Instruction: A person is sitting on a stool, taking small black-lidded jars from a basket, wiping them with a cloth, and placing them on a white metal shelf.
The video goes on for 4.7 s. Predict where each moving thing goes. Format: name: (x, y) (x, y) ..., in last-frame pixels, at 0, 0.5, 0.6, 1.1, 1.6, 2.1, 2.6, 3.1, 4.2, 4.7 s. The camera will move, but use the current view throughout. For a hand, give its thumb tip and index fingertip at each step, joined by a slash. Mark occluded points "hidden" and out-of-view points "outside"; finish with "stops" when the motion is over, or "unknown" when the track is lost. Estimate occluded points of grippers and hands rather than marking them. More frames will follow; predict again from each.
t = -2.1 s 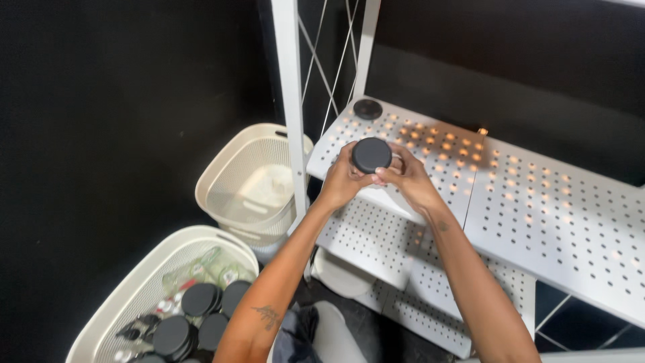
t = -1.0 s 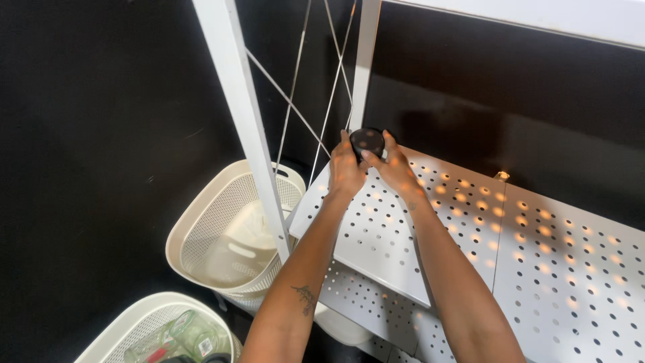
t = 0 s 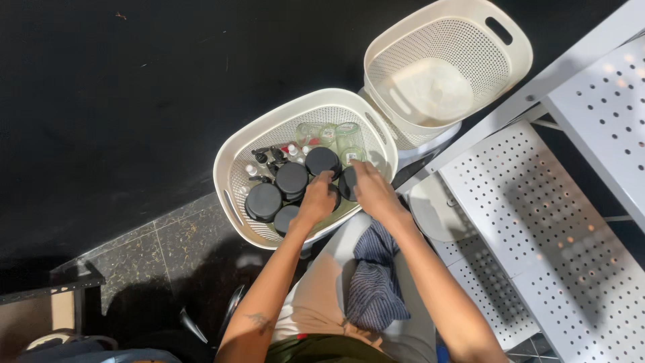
round black jar: (352, 184) (342, 178) (341, 183) (366, 264) (383, 271) (376, 263) (368, 298) (372, 284) (383, 272) (375, 275)
blue-grey striped cloth: (376, 280) (376, 280) (376, 280) (373, 294) (431, 269) (392, 267) outside (390, 275) (389, 294) (396, 274)
left hand: (333, 195)/(334, 175) (345, 184)/(338, 171) (345, 185)/(339, 174) (365, 260)/(374, 244) (369, 250)/(401, 250) (364, 254)/(390, 242) (357, 265)/(396, 279) (370, 258)/(389, 250) (373, 253)/(410, 257) (377, 242)/(407, 249)
right hand: (359, 194)/(354, 166) (344, 207)/(343, 168) (340, 209)/(341, 169) (368, 313)/(367, 292) (429, 319)/(417, 294) (374, 313)/(370, 295) outside (374, 301)/(375, 276) (366, 319)/(387, 292) (373, 303)/(383, 267)

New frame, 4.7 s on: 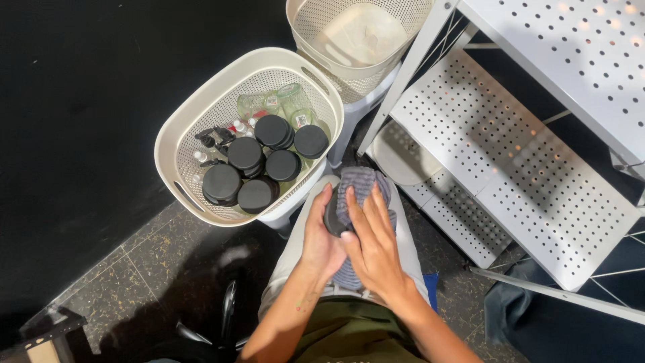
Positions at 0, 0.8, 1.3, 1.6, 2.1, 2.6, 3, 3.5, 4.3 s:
round black jar: (340, 211) hidden hidden hidden hidden hidden hidden hidden (359, 196)
blue-grey striped cloth: (361, 207) (369, 205) (377, 203) (375, 203) (378, 203) (359, 200) (351, 203) (358, 199) (346, 212)
left hand: (333, 177)/(364, 177) (367, 210)/(371, 208) (383, 219)/(381, 215) (385, 219)/(381, 214) (385, 217)/(382, 214) (343, 197)/(373, 179) (335, 189)/(374, 181) (348, 182)/(379, 177) (339, 180)/(384, 173)
right hand: (345, 238)/(346, 202) (362, 225)/(365, 205) (390, 215)/(376, 202) (396, 206)/(378, 198) (392, 208)/(377, 196) (365, 223)/(369, 188) (351, 234)/(346, 207) (361, 222)/(356, 193) (348, 244)/(350, 217)

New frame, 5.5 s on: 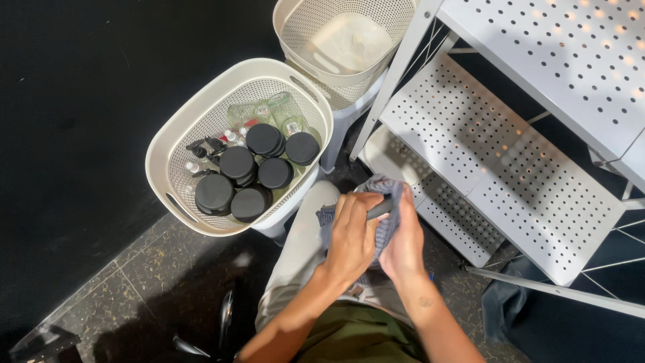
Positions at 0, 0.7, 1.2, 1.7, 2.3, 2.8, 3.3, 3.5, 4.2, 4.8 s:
round black jar: (373, 210) (359, 198) (384, 205) (459, 242) (457, 245) (456, 247) (443, 251) (438, 253) (431, 222) (383, 212)
blue-grey striped cloth: (381, 217) (371, 237) (405, 224) (479, 263) (470, 258) (457, 247) (450, 234) (488, 233) (435, 258) (395, 241)
left hand: (385, 217)/(383, 209) (357, 198)/(353, 188) (395, 206)/(381, 196) (464, 241)/(461, 233) (473, 222)/(503, 239) (445, 212)/(477, 223) (450, 215)/(475, 222) (451, 242)/(455, 229) (425, 216)/(424, 213) (381, 203)/(381, 212)
right hand: (397, 203)/(379, 200) (394, 212)/(388, 195) (421, 219)/(420, 201) (498, 260)/(497, 238) (447, 278)/(469, 250) (440, 279)/(453, 246) (432, 267)/(437, 233) (475, 255)/(484, 223) (452, 235)/(446, 223) (394, 213)/(392, 203)

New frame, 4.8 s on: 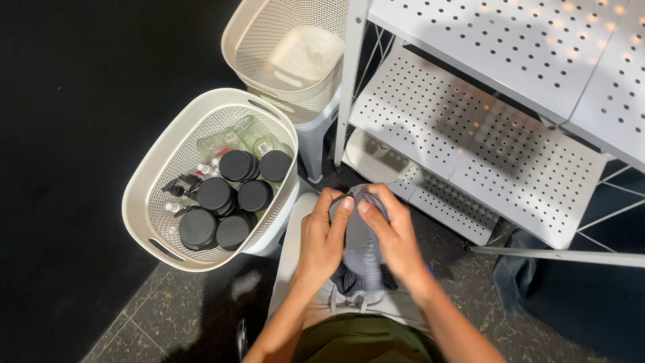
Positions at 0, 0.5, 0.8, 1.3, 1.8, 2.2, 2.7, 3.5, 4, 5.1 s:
round black jar: (351, 214) (333, 220) (329, 222) (327, 223) (326, 223) (327, 221) (327, 222) (326, 211) (335, 204) (327, 201)
blue-grey striped cloth: (367, 240) (349, 197) (331, 199) (327, 208) (336, 193) (340, 195) (338, 193) (344, 202) (349, 209) (342, 216)
left hand: (346, 206)/(350, 214) (317, 202)/(346, 191) (319, 204)/(346, 194) (315, 204)/(343, 193) (311, 204)/(339, 194) (318, 205)/(338, 192) (317, 195)/(336, 189) (336, 208)/(334, 202) (333, 209)/(335, 203) (320, 198)/(328, 182)
right hand: (360, 213)/(358, 203) (349, 220)/(346, 190) (333, 227)/(329, 199) (333, 233)/(329, 203) (336, 221)/(332, 188) (340, 214)/(336, 184) (338, 222)/(329, 195) (349, 210)/(337, 189) (358, 206)/(348, 188) (345, 241)/(342, 215)

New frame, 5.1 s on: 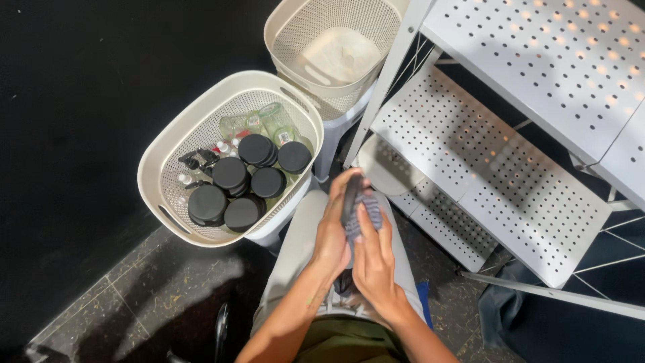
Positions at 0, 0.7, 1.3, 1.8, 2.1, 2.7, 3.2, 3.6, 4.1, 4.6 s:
round black jar: (352, 200) (349, 215) (348, 209) (339, 211) (353, 213) (354, 203) (354, 205) (353, 199) (347, 199) (346, 230)
blue-grey striped cloth: (365, 217) (369, 197) (369, 205) (343, 217) (369, 198) (366, 223) (365, 233) (362, 236) (357, 215) (362, 256)
left hand: (346, 195)/(356, 182) (338, 196)/(371, 187) (337, 195)/(350, 186) (322, 193)/(360, 183) (364, 216)/(373, 202) (357, 216)/(353, 206) (353, 207)/(353, 200) (356, 204)/(354, 196) (339, 190)/(356, 175) (343, 213)/(348, 208)
right hand: (363, 242)/(366, 216) (363, 222)/(361, 194) (372, 226)/(372, 194) (350, 241)/(344, 212) (376, 212)/(369, 183) (374, 209)/(362, 193) (379, 209)/(371, 190) (381, 209)/(374, 189) (362, 229)/(361, 206) (378, 230)/(374, 208)

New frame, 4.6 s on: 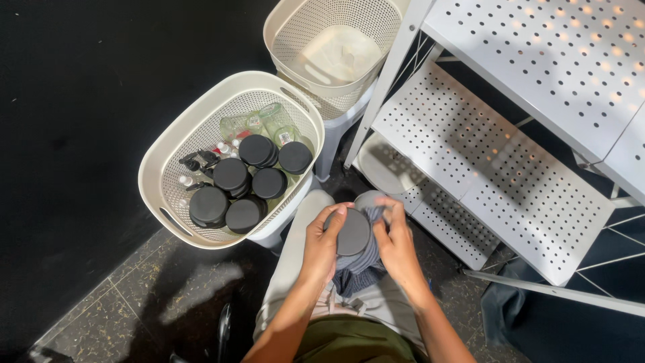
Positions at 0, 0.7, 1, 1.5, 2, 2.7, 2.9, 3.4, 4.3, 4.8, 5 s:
round black jar: (347, 231) (427, 164) (537, 19) outside outside outside outside outside hidden hidden hidden
round black jar: (230, 173) (230, 173) (230, 173) (230, 173) (230, 173) (230, 173) (230, 173) (230, 173) (236, 171) (282, 167) (323, 207)
left hand: (343, 214)/(349, 209) (427, 198)/(413, 138) (529, 73)/outside outside outside outside outside (498, 54)/(485, 13) (249, 191)/(220, 168) (300, 189)/(273, 145) (320, 196)/(332, 175)
right hand: (378, 230)/(375, 209) (429, 195)/(439, 155) (536, 54)/(542, 37) outside outside outside outside (527, 20)/(535, 6) (245, 172)/(251, 162) (276, 152)/(278, 156) (341, 192)/(328, 190)

